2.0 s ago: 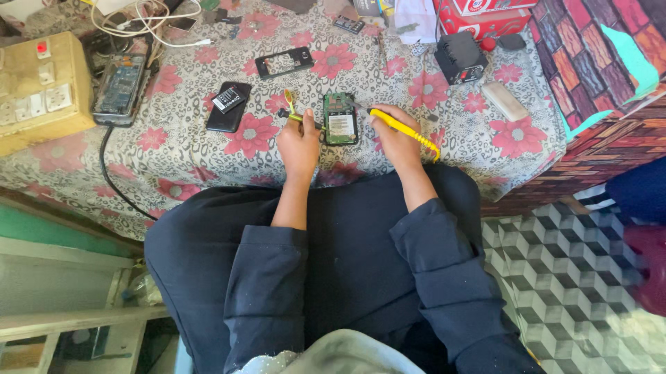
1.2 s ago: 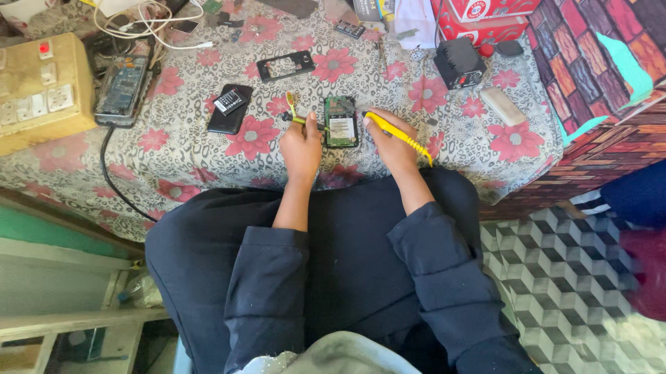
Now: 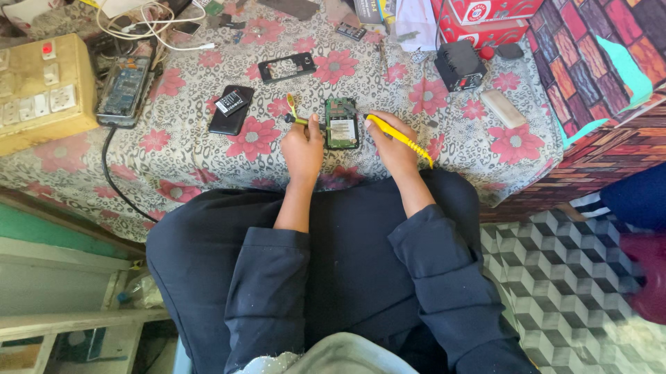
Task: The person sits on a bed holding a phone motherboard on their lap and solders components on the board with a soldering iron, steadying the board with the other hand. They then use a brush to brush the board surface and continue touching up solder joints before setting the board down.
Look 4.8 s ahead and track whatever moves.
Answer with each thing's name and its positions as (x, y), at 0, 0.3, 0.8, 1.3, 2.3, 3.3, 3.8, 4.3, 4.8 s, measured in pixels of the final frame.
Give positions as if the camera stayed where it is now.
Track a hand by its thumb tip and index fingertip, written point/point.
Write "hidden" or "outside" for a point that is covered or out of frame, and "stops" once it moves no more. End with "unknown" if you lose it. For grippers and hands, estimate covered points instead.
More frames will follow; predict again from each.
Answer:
left hand: (316, 117)/(314, 131) (316, 117)/(314, 131) (316, 117)/(315, 130) (316, 118)/(314, 132) (323, 125)/(319, 134) (312, 119)/(313, 121) stops

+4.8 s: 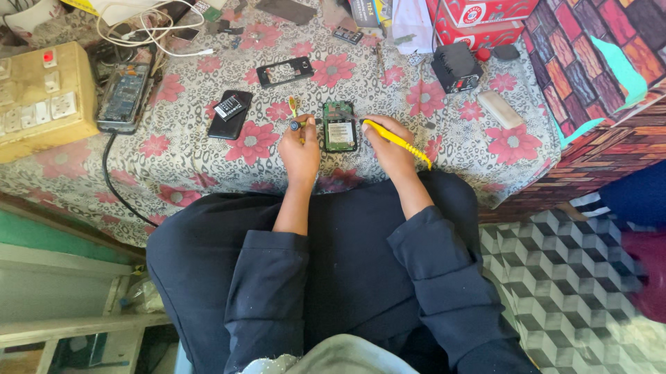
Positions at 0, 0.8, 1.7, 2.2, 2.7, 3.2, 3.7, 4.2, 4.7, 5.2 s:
yellow soldering iron: (381, 131) (385, 131) (384, 128) (381, 127) (386, 127) (385, 126) (385, 128) (387, 129) (394, 129) (397, 108)
yellow toothbrush: (296, 114) (296, 114) (296, 114) (296, 114) (286, 134) (276, 129) (300, 102) (304, 112) stops
small black and green screwdriver: (302, 125) (306, 125) (317, 140) (321, 141) (328, 146) (326, 141) (295, 121) (310, 147) (321, 153) (308, 155)
left hand: (311, 122)/(311, 119) (315, 122)/(314, 120) (328, 131)/(326, 122) (332, 132)/(330, 122) (335, 139)/(334, 125) (334, 133)/(333, 121) (305, 113)/(307, 109) (319, 138)/(315, 133) (326, 152)/(315, 135) (307, 152)/(302, 139)
right hand: (366, 128)/(366, 119) (368, 126)/(368, 118) (368, 126)/(370, 120) (365, 125)/(366, 115) (371, 124)/(372, 116) (370, 122)/(371, 115) (369, 123)/(371, 112) (369, 121)/(370, 108) (376, 124)/(379, 114) (381, 98)/(387, 95)

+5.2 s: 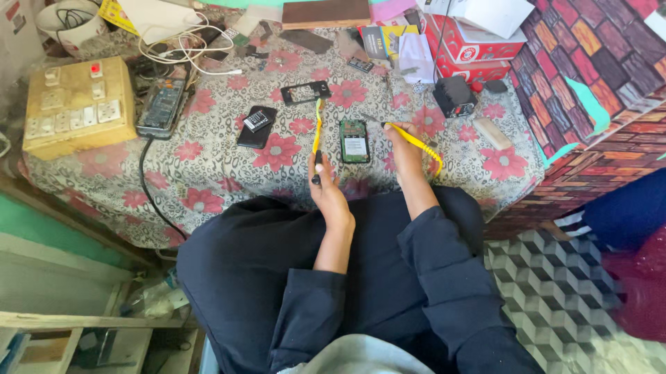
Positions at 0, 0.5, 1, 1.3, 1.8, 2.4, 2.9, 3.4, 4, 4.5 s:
yellow soldering iron: (400, 131) (393, 117) (413, 139) (403, 138) (399, 135) (403, 140) (406, 139) (407, 139) (408, 137) (399, 149)
small black and green screwdriver: (317, 169) (342, 172) (343, 163) (325, 161) (323, 165) (323, 174) stops
left hand: (318, 166)/(312, 154) (346, 177)/(350, 162) (354, 161)/(362, 153) (333, 156)/(342, 154) (332, 163)/(340, 160) (331, 171)/(341, 170) stops
right hand: (386, 121)/(391, 119) (383, 114)/(387, 112) (404, 122)/(403, 133) (396, 121)/(397, 135) (394, 116)/(391, 130) (396, 124)/(393, 136) (400, 122)/(400, 133) (401, 123)/(401, 133) (402, 122)/(401, 132) (390, 135)/(390, 149)

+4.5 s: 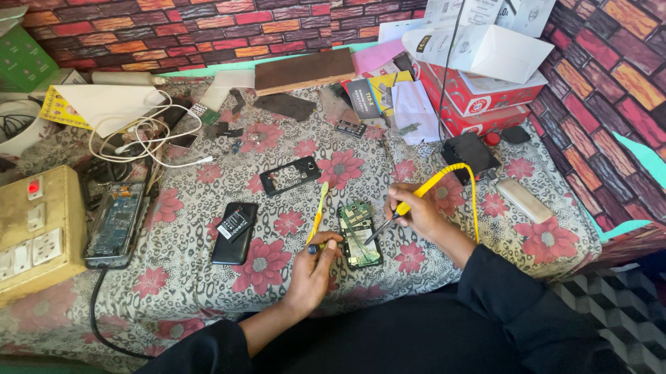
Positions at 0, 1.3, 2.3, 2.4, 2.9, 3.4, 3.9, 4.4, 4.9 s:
yellow soldering iron: (407, 205) (392, 215) (391, 230) (391, 229) (412, 218) (405, 202) (415, 187) (410, 201) (410, 201)
small black and green screwdriver: (321, 247) (310, 238) (313, 243) (315, 244) (323, 249) (322, 249) (339, 259) (339, 259) (344, 266)
left hand: (331, 243)/(340, 241) (319, 237)/(325, 246) (323, 237)/(326, 236) (325, 239)/(328, 238) (334, 247)/(335, 246) (335, 243)/(337, 236) (341, 261)/(347, 234) (344, 261)/(347, 237) (335, 269)/(351, 246)
right hand: (394, 190)/(396, 204) (376, 202)/(380, 216) (360, 226)/(368, 225) (363, 222)/(366, 224) (383, 199)/(388, 202) (384, 197)/(391, 190) (381, 209)/(396, 190) (358, 224)/(353, 208) (362, 226)/(352, 215)

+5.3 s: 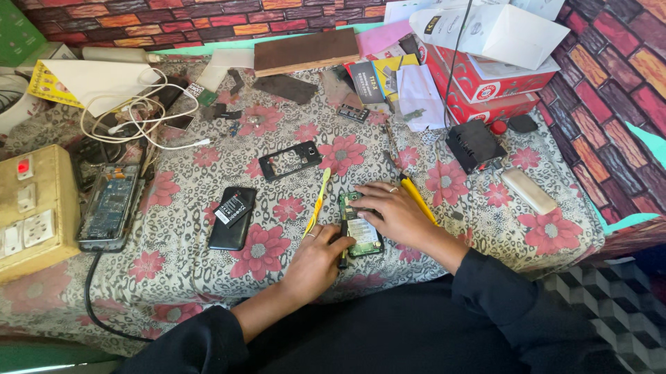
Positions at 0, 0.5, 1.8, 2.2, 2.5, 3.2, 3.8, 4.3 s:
yellow soldering iron: (411, 190) (411, 193) (406, 177) (404, 179) (405, 180) (503, 144) (545, 147) (526, 149)
left hand: (331, 257)/(353, 239) (345, 242)/(350, 229) (348, 242)/(350, 228) (347, 243)/(350, 228) stops
right hand: (360, 216)/(349, 204) (420, 187)/(406, 176) (408, 169)/(405, 172) (405, 171)/(404, 172) (400, 174)/(404, 173) (496, 138)/(502, 138) (537, 140)/(538, 139) (519, 159)/(528, 141)

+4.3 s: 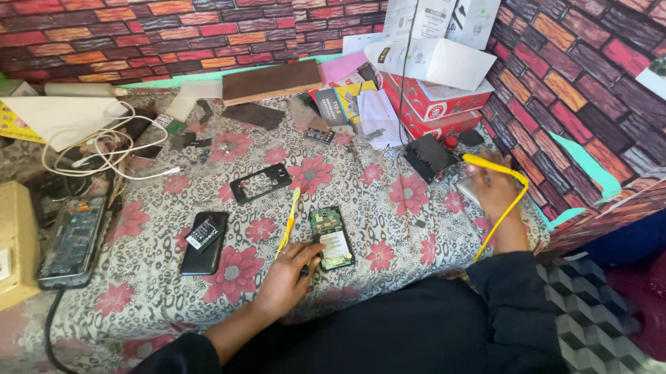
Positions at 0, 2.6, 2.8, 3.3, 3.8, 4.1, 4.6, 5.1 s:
yellow toothbrush: (290, 221) (290, 221) (296, 218) (278, 214) (302, 205) (311, 200) (352, 192) (349, 213)
small black and green screwdriver: (307, 267) (300, 245) (300, 245) (300, 245) (300, 245) hidden hidden hidden
left hand: (318, 262)/(322, 246) (310, 268)/(314, 222) (311, 257)/(296, 224) (282, 234)/(278, 225) (291, 232)/(298, 211) (304, 231)/(310, 210) (309, 234)/(299, 206) (308, 225)/(305, 206)
right hand: (475, 170)/(480, 154) outside outside (461, 356)/(427, 340) (321, 203)/(306, 178) (310, 199)/(298, 199) (357, 188)/(352, 180) (357, 212)/(352, 199)

